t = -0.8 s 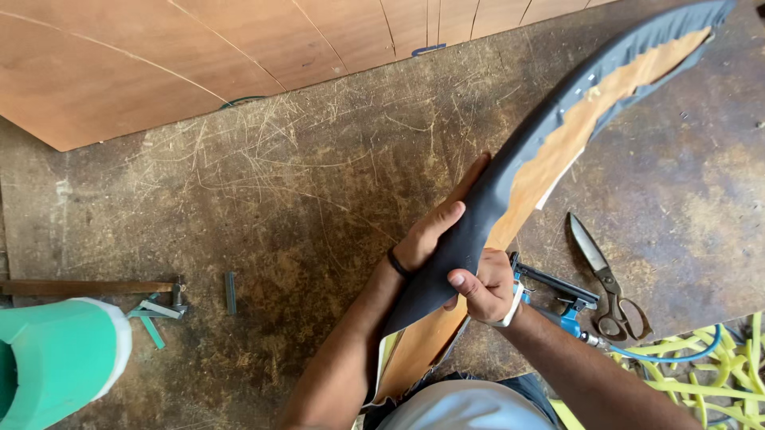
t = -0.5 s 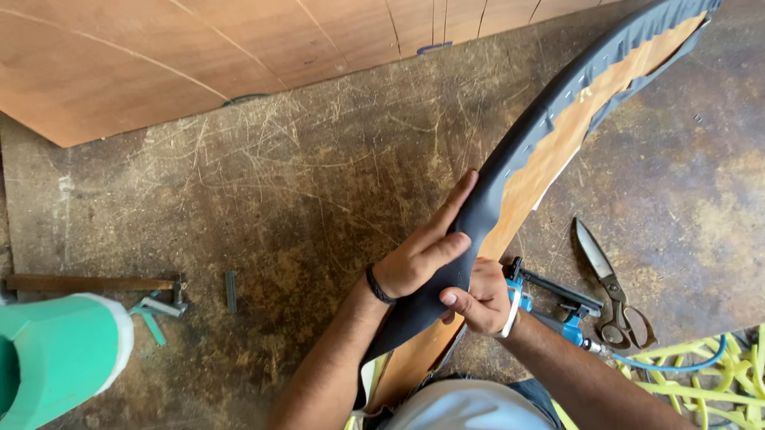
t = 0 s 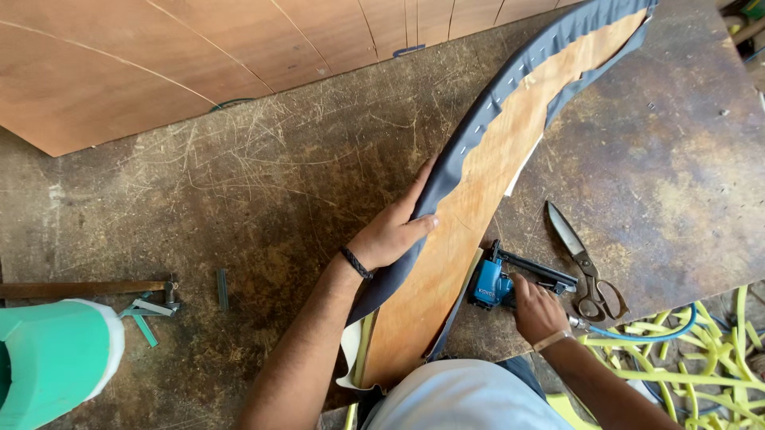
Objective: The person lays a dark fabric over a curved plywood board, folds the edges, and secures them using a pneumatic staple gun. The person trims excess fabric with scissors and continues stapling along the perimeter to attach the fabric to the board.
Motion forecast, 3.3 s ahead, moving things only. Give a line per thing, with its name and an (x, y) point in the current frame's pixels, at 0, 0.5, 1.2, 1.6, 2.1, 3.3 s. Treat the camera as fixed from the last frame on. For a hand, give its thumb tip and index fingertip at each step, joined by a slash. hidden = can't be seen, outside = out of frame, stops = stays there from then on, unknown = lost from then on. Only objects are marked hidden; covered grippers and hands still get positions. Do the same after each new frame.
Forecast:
curved plywood board with dark fabric: (488, 173) (483, 191) (480, 176) (470, 200) (472, 181) (458, 192)
blue pneumatic staple gun: (512, 283) (538, 214) (491, 223) (487, 268) (491, 221) (455, 272)
left hand: (436, 226)/(430, 158) (436, 227)/(431, 157) (423, 245)/(424, 170) (405, 245)/(411, 197) (421, 246)/(412, 189) (392, 264)/(388, 216)
right hand: (511, 316)/(518, 274) (541, 253)/(557, 236) (488, 262)/(505, 242) (493, 299)/(512, 290) (501, 260)/(520, 247) (470, 297)/(479, 280)

